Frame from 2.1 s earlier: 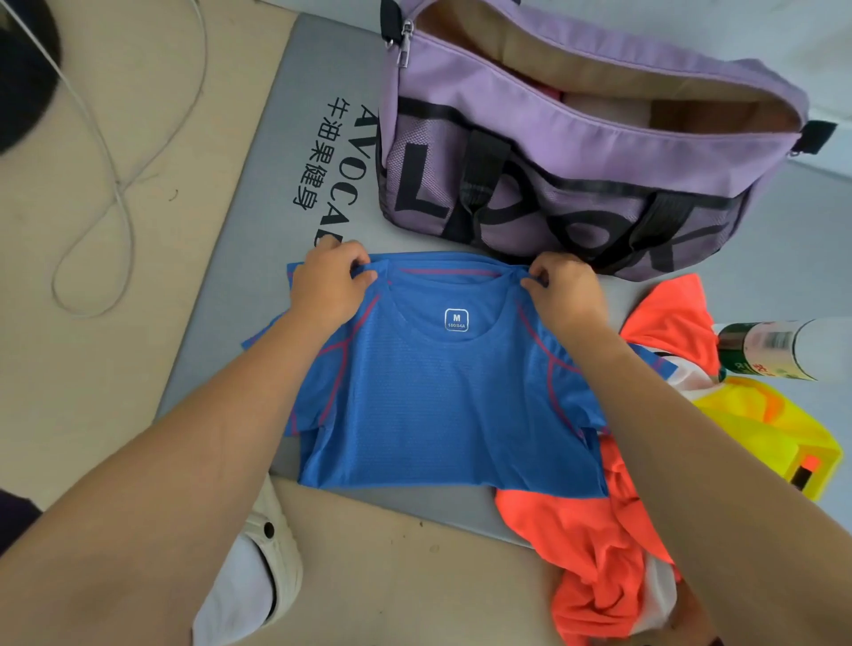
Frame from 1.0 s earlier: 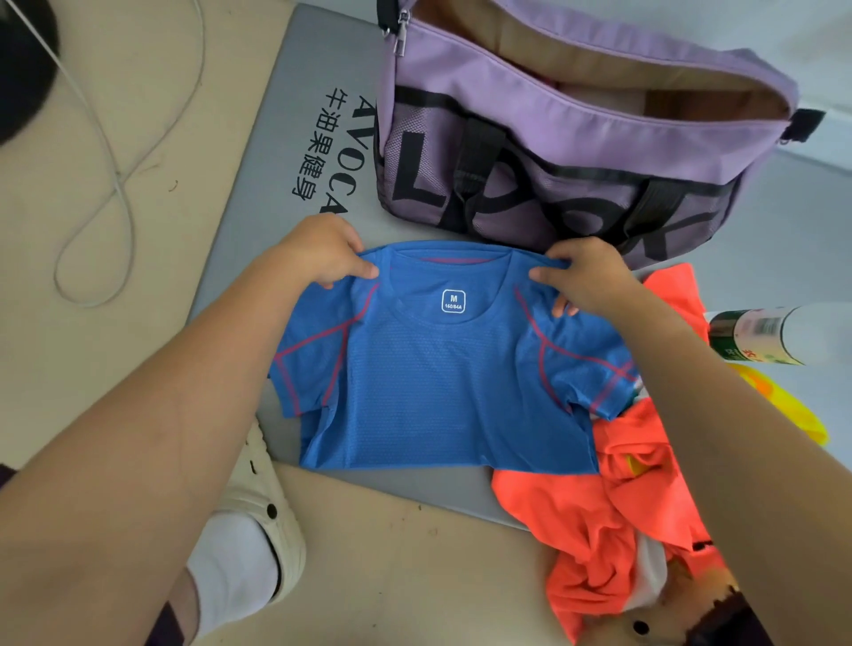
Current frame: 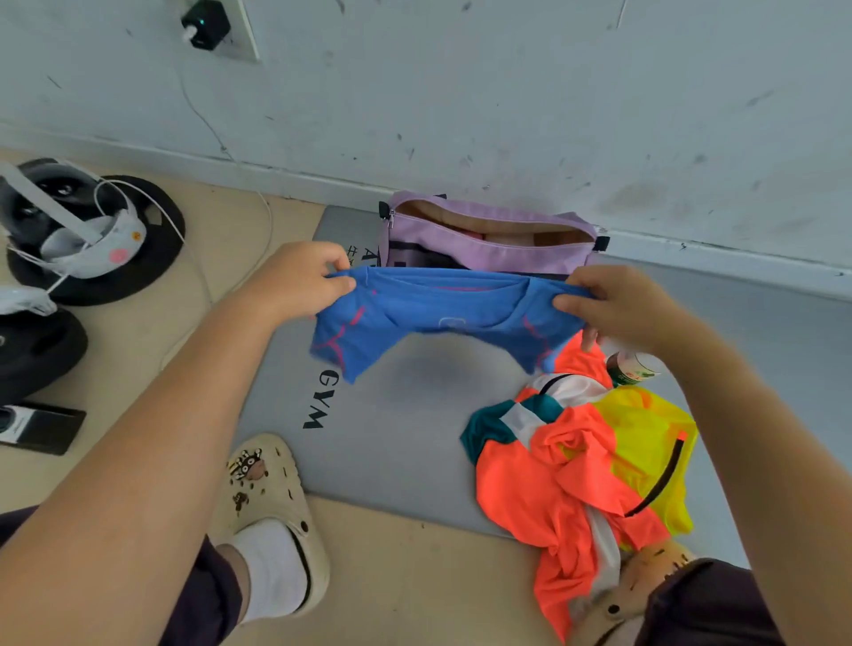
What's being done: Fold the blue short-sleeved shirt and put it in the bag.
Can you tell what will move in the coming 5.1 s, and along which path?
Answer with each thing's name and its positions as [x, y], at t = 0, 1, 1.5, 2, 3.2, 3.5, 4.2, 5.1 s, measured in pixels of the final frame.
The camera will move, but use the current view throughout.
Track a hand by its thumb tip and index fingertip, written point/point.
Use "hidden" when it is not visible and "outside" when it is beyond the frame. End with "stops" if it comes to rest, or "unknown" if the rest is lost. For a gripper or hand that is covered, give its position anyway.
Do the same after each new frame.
blue short-sleeved shirt: [446, 306] [388, 378] [386, 384] [386, 383] [385, 382] [384, 383] [382, 376] [365, 366]
left hand: [350, 281]/[345, 286] [412, 416]/[399, 403] [429, 467]/[412, 416] [429, 468]/[409, 416] [418, 472]/[409, 416] [420, 471]/[409, 415] [408, 430]/[401, 417] [287, 412]/[278, 419]
right hand: [559, 299]/[570, 307] [459, 408]/[463, 412] [467, 457]/[484, 456] [460, 484]/[468, 483] [463, 484]/[468, 475] [452, 465]/[464, 483] [439, 441]/[449, 454] [382, 413]/[400, 417]

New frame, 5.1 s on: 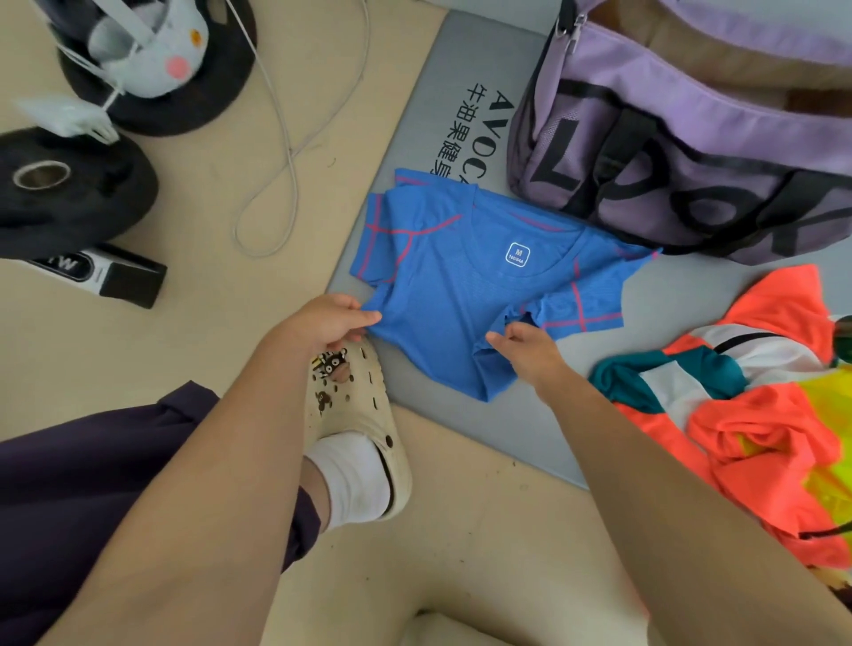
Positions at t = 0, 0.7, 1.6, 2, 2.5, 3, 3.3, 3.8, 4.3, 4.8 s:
blue short-sleeved shirt: [479, 273] [503, 278] hidden hidden hidden hidden hidden hidden hidden [654, 327]
left hand: [378, 313]/[367, 320] [416, 292]/[420, 281] unknown
right hand: [490, 334]/[515, 347] [521, 327]/[547, 337] unknown

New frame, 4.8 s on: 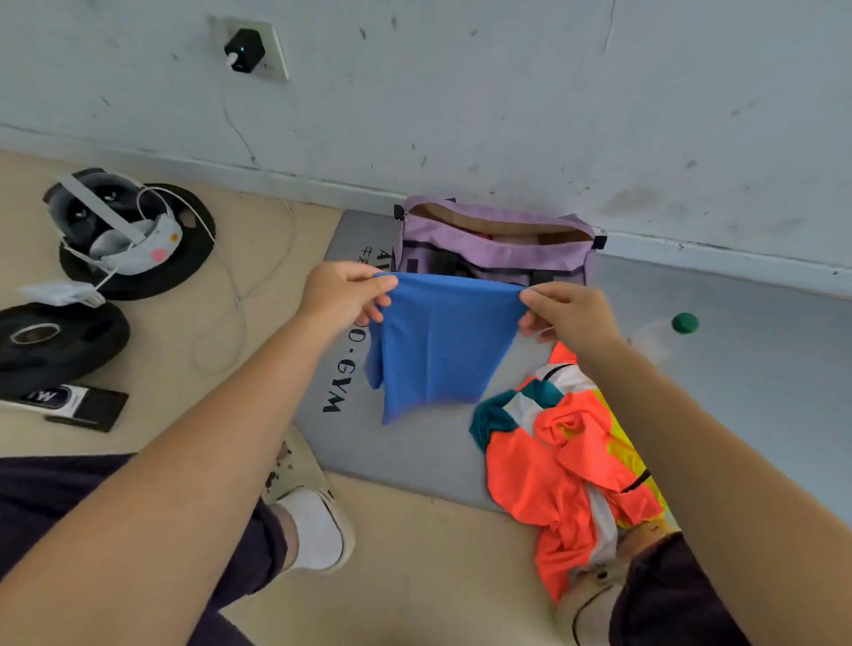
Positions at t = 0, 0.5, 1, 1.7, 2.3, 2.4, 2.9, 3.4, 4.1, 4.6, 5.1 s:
blue short-sleeved shirt: [442, 340] [432, 391] [428, 413] stops
left hand: [391, 282]/[389, 283] [382, 459]/[375, 450] [369, 399]/[352, 408] [369, 397]/[364, 398] [356, 415]/[341, 437] [353, 399]/[337, 427] [361, 388]/[354, 386] [365, 372]/[356, 373] [379, 380]/[372, 374] [366, 379]/[366, 371] [354, 383]/[347, 371]
right hand: [523, 297]/[518, 302] [478, 458]/[474, 451] [471, 430]/[472, 425] [442, 444]/[449, 393] stops

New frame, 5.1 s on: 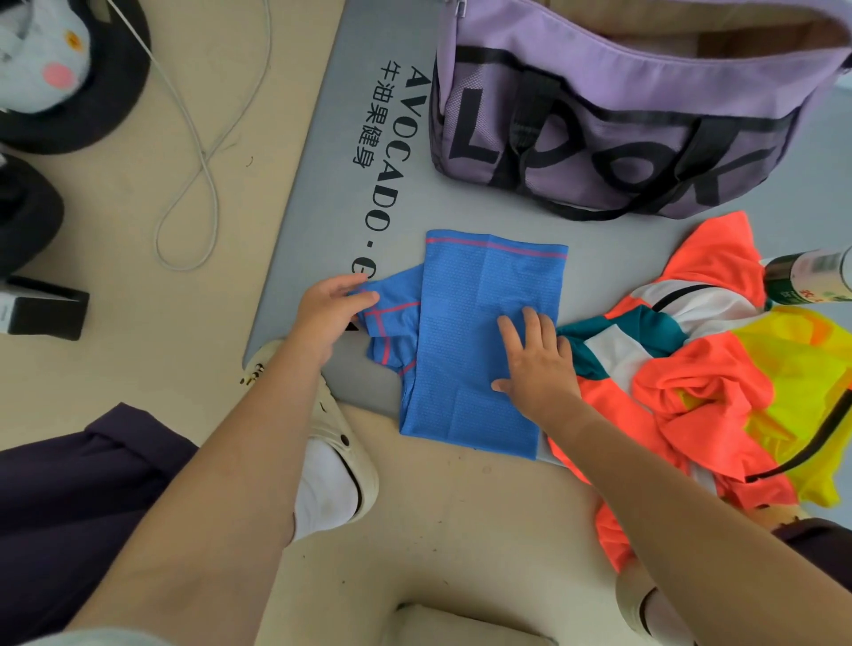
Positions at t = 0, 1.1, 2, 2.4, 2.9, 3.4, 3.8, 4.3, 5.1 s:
blue short-sleeved shirt: [473, 341] [474, 341] [487, 342] [486, 342] [484, 340] [485, 340] [495, 297] [492, 268] [497, 282]
left hand: [375, 297]/[366, 276] [392, 335]/[384, 307] [432, 332]/[422, 337] [470, 311]/[474, 267] [432, 357]/[398, 364] [424, 418]/[413, 423] [428, 295]/[425, 305] [438, 229]/[424, 224] [467, 264]/[440, 275]
right hand: [492, 384]/[506, 315] [493, 383]/[494, 314] [529, 419]/[547, 415] [498, 395]/[512, 345] [516, 406]/[534, 387] [517, 438]/[531, 450] [562, 314]/[555, 325] [562, 263]/[575, 267] [531, 304]/[544, 309]

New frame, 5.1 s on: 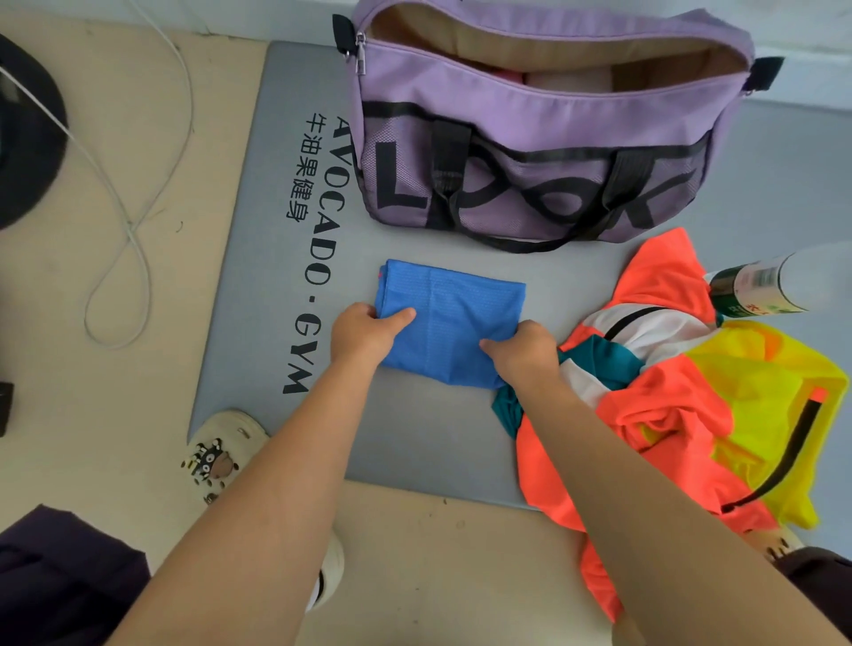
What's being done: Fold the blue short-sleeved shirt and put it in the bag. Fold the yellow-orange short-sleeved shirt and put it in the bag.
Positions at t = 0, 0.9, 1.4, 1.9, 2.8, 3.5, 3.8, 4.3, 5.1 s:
blue short-sleeved shirt: [449, 324] outside [554, 100] [529, 98] [520, 84] [589, 77] stops
yellow-orange shirt with black zipper: [719, 420] [719, 420] [719, 420] [719, 420] [719, 420] [719, 420] [719, 420] [653, 453] [680, 351]
orange, white and teal garment: [596, 373] [596, 373] [596, 373] [596, 373] [596, 373] [596, 373] [596, 373] [601, 501] [576, 392]
clear plastic bottle with green cap: [789, 282] [789, 282] [789, 282] [789, 282] [789, 282] [789, 282] [789, 282] [789, 282] outside
left hand: [413, 310]/[388, 324] outside [481, 97]/[467, 106] [471, 92]/[441, 103] [459, 70]/[449, 37] [534, 92]/[507, 23] [658, 355]/[605, 303] [684, 426]/[613, 376] [672, 352]/[622, 297]
right hand: [485, 343]/[499, 347] outside [607, 105]/[611, 105] [592, 99]/[613, 103] [587, 69]/[590, 31] [683, 113]/[705, 44] [743, 365]/[785, 355] [655, 418]/[665, 417] [833, 242]/outside

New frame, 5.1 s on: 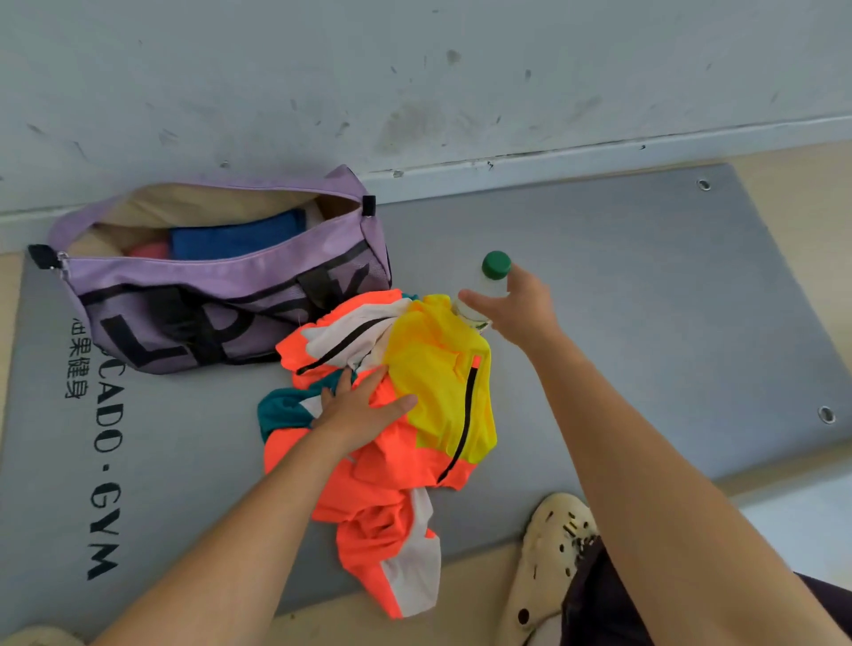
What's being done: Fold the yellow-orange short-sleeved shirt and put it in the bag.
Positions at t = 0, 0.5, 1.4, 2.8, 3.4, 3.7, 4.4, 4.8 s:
yellow-orange shirt with black zipper: [426, 393] [427, 387] [453, 417] hidden outside outside outside hidden
orange, white and teal garment: [353, 459] [357, 463] [401, 365] hidden hidden hidden hidden hidden
clear plastic bottle with green cap: [485, 293] [404, 226] [391, 231] stops
left hand: [413, 397]/[382, 364] [417, 377]/[390, 353] [441, 360]/[429, 358] unknown
right hand: [459, 290]/[482, 275] [387, 220]/[413, 209] [462, 366]/[486, 364] unknown

